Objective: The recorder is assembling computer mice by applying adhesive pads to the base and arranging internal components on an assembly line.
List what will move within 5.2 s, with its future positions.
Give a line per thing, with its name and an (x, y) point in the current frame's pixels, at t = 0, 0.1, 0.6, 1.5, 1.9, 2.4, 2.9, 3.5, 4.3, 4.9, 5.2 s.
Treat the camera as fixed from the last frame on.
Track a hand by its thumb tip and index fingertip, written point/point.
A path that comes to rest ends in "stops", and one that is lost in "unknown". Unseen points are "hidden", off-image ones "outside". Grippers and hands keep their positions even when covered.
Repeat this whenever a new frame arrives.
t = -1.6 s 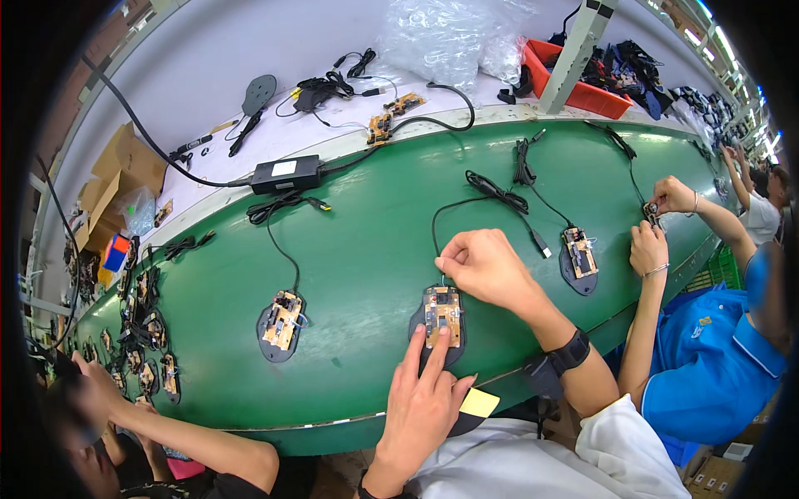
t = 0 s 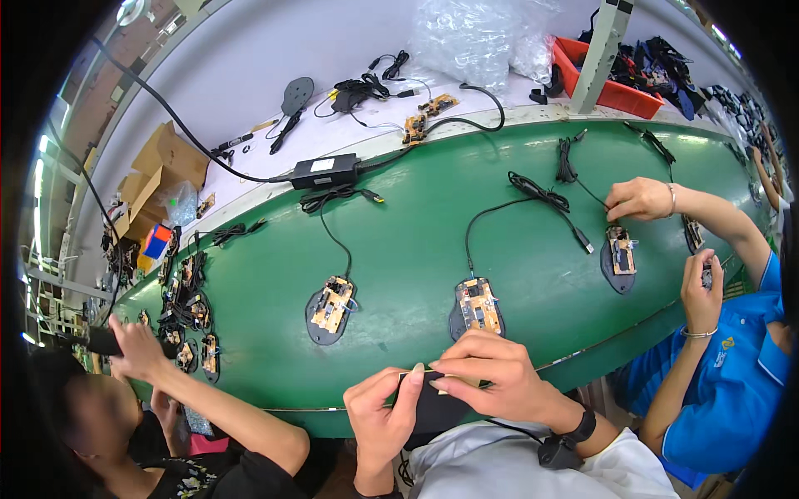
wired mouse base with circuit board: (477, 311) (477, 311) (477, 311) (477, 311) (477, 311) (487, 317) (498, 324) (548, 282) (598, 233) stops
wired mouse base with circuit board: (330, 309) (330, 309) (330, 309) (330, 309) (330, 309) (330, 309) (330, 309) (330, 309) (410, 352) (436, 343) (436, 343)
black adhesive pad sheet with yellow backing: (433, 404) (434, 402) (457, 404) (498, 425) (502, 426) (504, 425) (512, 426) (413, 410) (438, 428) (407, 415) (419, 425)
small black adhesive pad: hidden hidden (520, 351) (493, 340) (495, 343) (498, 335) (508, 338) hidden hidden hidden hidden
left hand: (417, 368)/(415, 377) (413, 365)/(406, 383) (439, 369)/(427, 377) (494, 401)/(475, 400) (497, 400)/(475, 401) (499, 397)/(479, 394) (504, 398)/(482, 401) (391, 376)/(378, 384) (426, 399)/(412, 393) (394, 393)/(392, 393) (393, 397)/(386, 400)
right hand: (440, 386)/(437, 366) (438, 385)/(435, 369) (513, 358)/(520, 346) (501, 337)/(501, 327) (502, 340)/(502, 330) (508, 339)/(510, 319) (516, 332)/(527, 281) (536, 310)/(536, 279) (444, 354)/(424, 318) (410, 419)/(400, 383) (415, 411)/(406, 388)

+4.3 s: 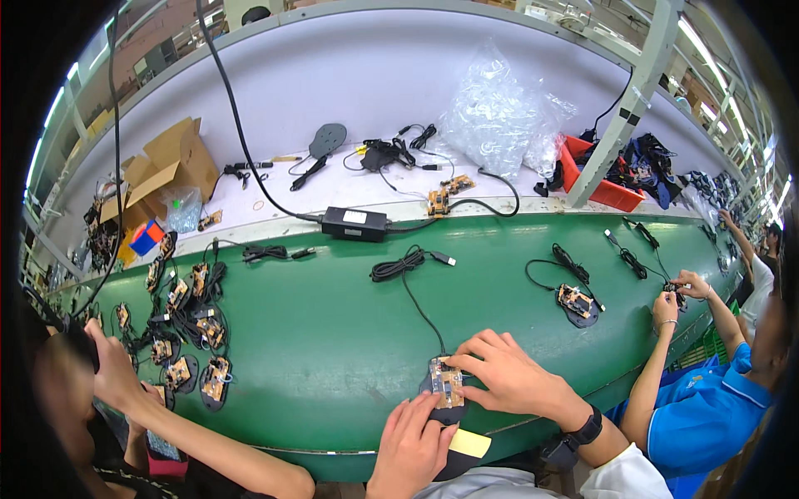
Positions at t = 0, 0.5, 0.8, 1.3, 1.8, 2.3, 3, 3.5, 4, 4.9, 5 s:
wired mouse base with circuit board: (444, 387) (464, 381) (464, 381) (464, 381) (464, 381) (464, 381) (479, 379) (482, 380) (488, 380) (504, 367) (522, 344)
black adhesive pad sheet with yellow backing: (462, 452) (449, 438) (460, 444) (456, 438) (475, 461) (502, 444) (515, 439) (517, 436) (522, 433) (509, 445) (504, 453)
small black adhesive pad: hidden hidden hidden hidden (524, 354) (471, 396) (477, 398) (482, 394) (489, 392) (546, 351) (552, 346)
left hand: (450, 429)/(438, 424) (437, 419)/(433, 421) (436, 423)/(428, 426) (448, 422)/(436, 427) (462, 457)/(439, 460) (491, 444)/(471, 437) (501, 440)/(475, 439) (500, 439)/(477, 437) (507, 440)/(484, 438) (486, 462)/(468, 452) (479, 470)/(460, 460)
right hand: (463, 391)/(449, 361) (451, 440)/(444, 410) (456, 433)/(450, 414) (464, 414)/(462, 403) (536, 358)/(540, 350) (486, 389)/(487, 382) (494, 391)/(496, 384) (498, 385)/(509, 349) (502, 380)/(517, 330) (494, 385)/(494, 362) (514, 362)/(512, 344)

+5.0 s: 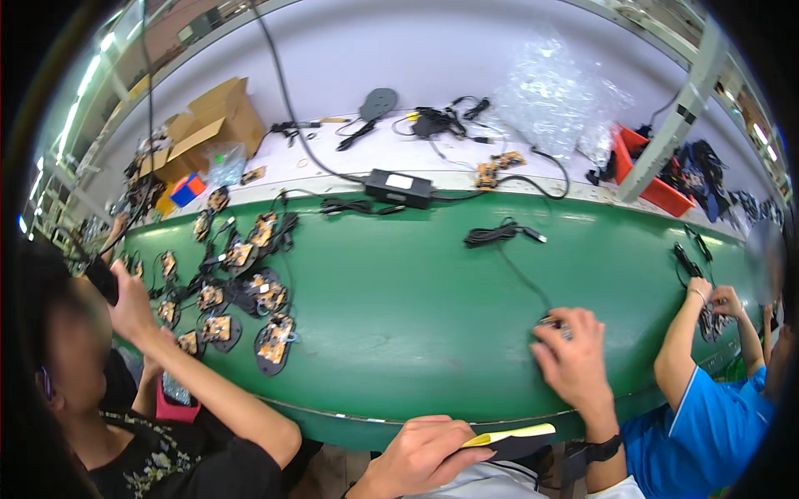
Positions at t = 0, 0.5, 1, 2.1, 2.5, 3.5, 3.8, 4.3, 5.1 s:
wired mouse base with circuit board: (553, 334) (620, 323) stops
black adhesive pad sheet with yellow backing: (509, 443) (464, 436) (484, 434) (462, 426) (429, 409) hidden hidden hidden (480, 419)
small black adhesive pad: (593, 342) (624, 325) stops
left hand: (481, 455)/(465, 441) (442, 441)/(421, 429) (465, 433)/(446, 433) (457, 421)/(444, 417) (428, 417)/(417, 417) (309, 301)/(308, 296) (206, 142)/(217, 137) (232, 131)/(249, 122) (464, 412)/(441, 425)
right hand: (541, 351)/(543, 333) (421, 331)/(407, 309) (411, 368)/(408, 353) (707, 342)/outside (717, 348)/(732, 416) (638, 416)/(576, 456) (626, 423)/(542, 466) (653, 415)/(561, 433) (500, 410)/(487, 366)

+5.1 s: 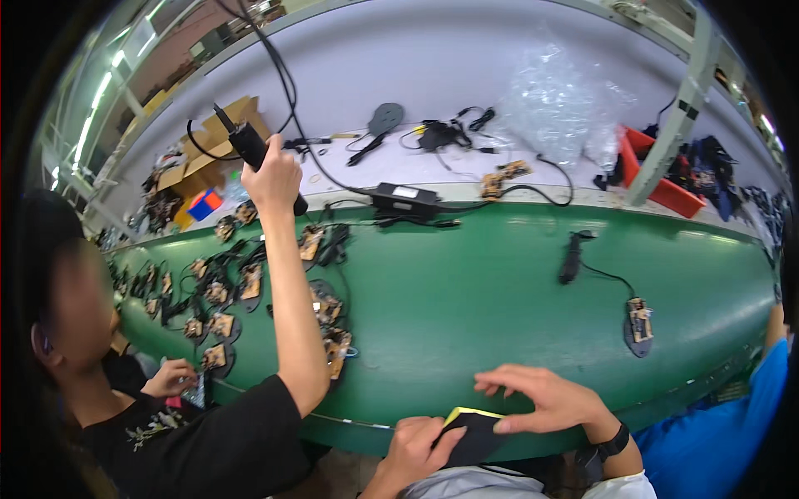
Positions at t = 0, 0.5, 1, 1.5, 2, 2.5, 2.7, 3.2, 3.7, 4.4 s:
black adhesive pad sheet with yellow backing: (476, 434) (502, 415) (524, 356) (489, 342) (494, 383) (497, 430) (518, 429) (482, 421) (476, 444) (490, 437)
left hand: (461, 428)/(437, 441) (475, 454)/(467, 439) (413, 479)/(419, 469) (392, 444)/(392, 425) (451, 401)/(433, 351) (471, 444)/(467, 432) (488, 450)/(487, 439) (467, 435)/(459, 425) (469, 441)/(462, 430) (480, 424)/(473, 419)
right hand: (495, 424)/(481, 381) (534, 384)/(534, 373) (562, 302)/(554, 292) (516, 323)/(508, 317) (495, 366)/(483, 353) (723, 267)/(717, 247) (729, 253)/(713, 231) (493, 429)/(494, 406) (527, 404)/(519, 381) (530, 381)/(532, 383)

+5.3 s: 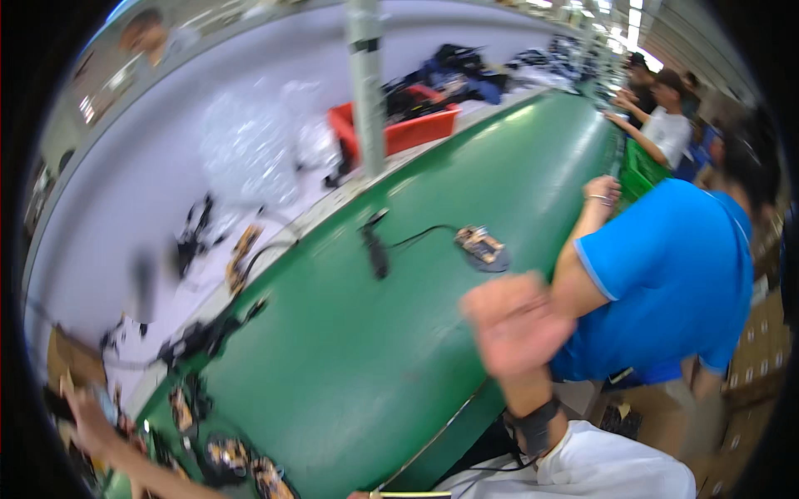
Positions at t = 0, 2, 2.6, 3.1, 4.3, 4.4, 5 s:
wired mouse base with circuit board: (272, 480) (272, 480) (288, 459) (296, 460) (314, 449) stops
wired mouse base with circuit board: (227, 454) (227, 454) (227, 454) (227, 454) (237, 443) (240, 448) (229, 424)
black adhesive pad sheet with yellow backing: (409, 495) outside outside outside (355, 498) (358, 497) outside
left hand: (382, 488)/outside outside (334, 497)/outside (339, 493)/outside (326, 488)/(319, 496) (331, 486)/(323, 494) outside
right hand: (563, 276)/(523, 319) (400, 455)/(396, 449) (321, 461)/(298, 445) (307, 450)/(299, 436) (261, 458)/(242, 424) (264, 458)/(243, 425) (230, 414)/(196, 338)

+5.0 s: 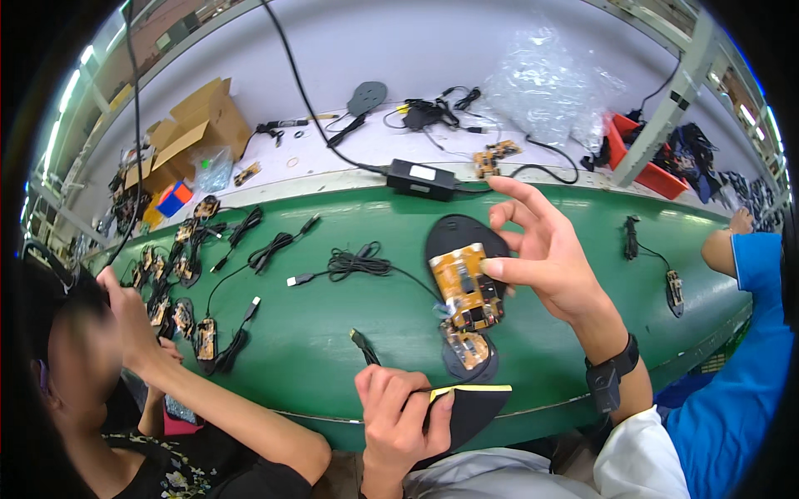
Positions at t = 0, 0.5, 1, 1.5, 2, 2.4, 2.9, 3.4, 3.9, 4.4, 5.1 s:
wired mouse base with circuit board: (464, 274) (604, 297) (588, 335) (589, 342) (583, 344) (549, 342) (539, 339) stops
black adhesive pad sheet with yellow backing: (468, 414) (526, 367) (476, 420) (511, 444) (488, 438) (477, 433) (436, 448) (421, 452) (428, 455) (430, 452) (535, 440)
small black adhesive pad: hidden hidden hidden hidden hidden hidden hidden hidden hidden (476, 439) (552, 347)
left hand: (444, 392)/(429, 396) (526, 300)/(523, 301) (471, 387)/(454, 390) (500, 431)/(484, 429) (469, 428)/(453, 428) (457, 416)/(440, 421) (439, 442)/(429, 433) (424, 437)/(413, 437) (433, 444)/(418, 442) (434, 444)/(424, 437) (533, 433)/(519, 421)
right hand: (487, 266)/(486, 185) (608, 316)/(614, 271) (572, 361)/(598, 328) (525, 362)/(510, 341) (574, 319)/(585, 266) (541, 384)/(553, 344) (472, 441)/(472, 408) (464, 438)/(469, 422) (467, 447)/(471, 422) (479, 444)/(482, 436) (559, 345)/(554, 330)

